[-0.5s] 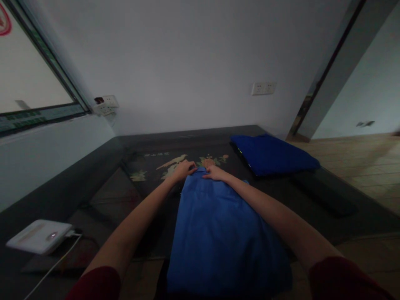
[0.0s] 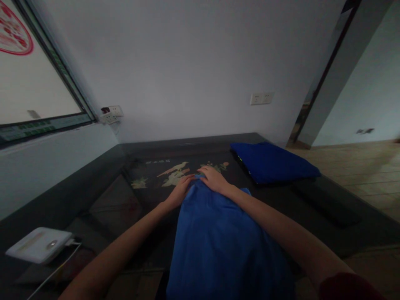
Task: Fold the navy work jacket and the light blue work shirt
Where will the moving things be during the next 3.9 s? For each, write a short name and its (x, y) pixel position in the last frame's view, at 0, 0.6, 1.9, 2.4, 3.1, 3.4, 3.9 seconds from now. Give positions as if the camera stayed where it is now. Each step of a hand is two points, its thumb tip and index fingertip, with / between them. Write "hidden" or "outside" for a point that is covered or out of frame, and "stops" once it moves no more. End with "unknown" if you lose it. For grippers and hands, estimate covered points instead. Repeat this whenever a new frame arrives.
light blue work shirt: (222, 240) (222, 244) (223, 240) (224, 239) (223, 226) (222, 229) (221, 226)
left hand: (194, 189)/(197, 180) (192, 201)/(200, 188) (197, 197)/(196, 191) (197, 194)/(198, 191) (193, 178)/(192, 173) (193, 185)/(190, 176) (192, 181)/(190, 172)
right hand: (201, 180)/(197, 172) (201, 191)/(197, 180) (240, 201)/(240, 193) (252, 200)/(254, 196) (238, 171)/(235, 168) (236, 183)/(232, 180) (234, 176)/(231, 172)

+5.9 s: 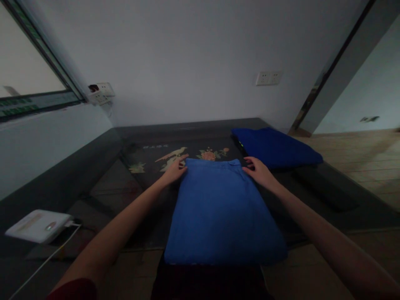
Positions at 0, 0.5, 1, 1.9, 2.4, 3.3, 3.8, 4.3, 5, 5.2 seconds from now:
light blue work shirt: (221, 208) (219, 207) (212, 185) (211, 180) (211, 178) (211, 179) (210, 176) (211, 179) (209, 181) (208, 182)
right hand: (242, 168)/(242, 160) (245, 186)/(243, 169) (236, 165)/(229, 157) (218, 181)/(218, 170) (228, 181)/(228, 170) (233, 194)/(229, 179) (221, 198)/(218, 180) (219, 203)/(215, 184) (214, 154)/(218, 148) (214, 155)/(218, 148)

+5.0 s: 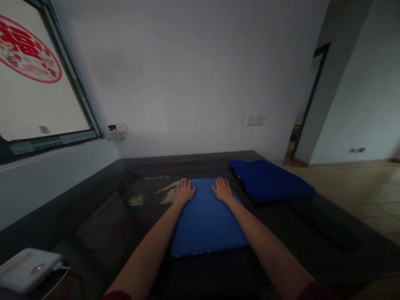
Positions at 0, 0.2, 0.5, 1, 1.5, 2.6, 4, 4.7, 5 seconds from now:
light blue work shirt: (208, 215) (207, 215) (207, 216) (206, 217) (210, 216) (208, 216) (272, 176) (269, 180) (267, 180)
left hand: (194, 186)/(190, 180) (194, 187)/(190, 180) (194, 187)/(190, 181) (192, 186)/(189, 180) (179, 182)/(178, 179) (188, 182)/(186, 178) (235, 154)/(231, 150) (237, 161)/(234, 160) unknown
right hand: (212, 186)/(215, 179) (212, 187)/(216, 179) (212, 186)/(217, 180) (212, 186)/(217, 180) (224, 182)/(224, 176) (231, 204)/(231, 198) (290, 161)/(278, 153) (288, 169)/(278, 164) (290, 172)/(286, 168)

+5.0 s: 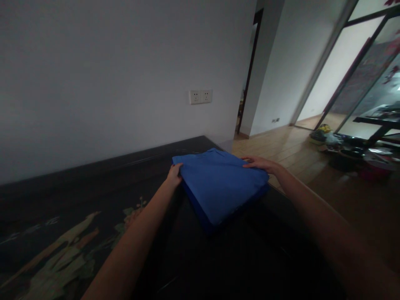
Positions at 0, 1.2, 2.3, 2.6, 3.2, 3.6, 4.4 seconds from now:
right hand: (243, 168)/(238, 161) (243, 164)/(242, 156) (173, 169)/(174, 161) (171, 177)/(171, 165) (181, 164)/(182, 154) (255, 170)/(254, 168) (259, 183)/(258, 177)

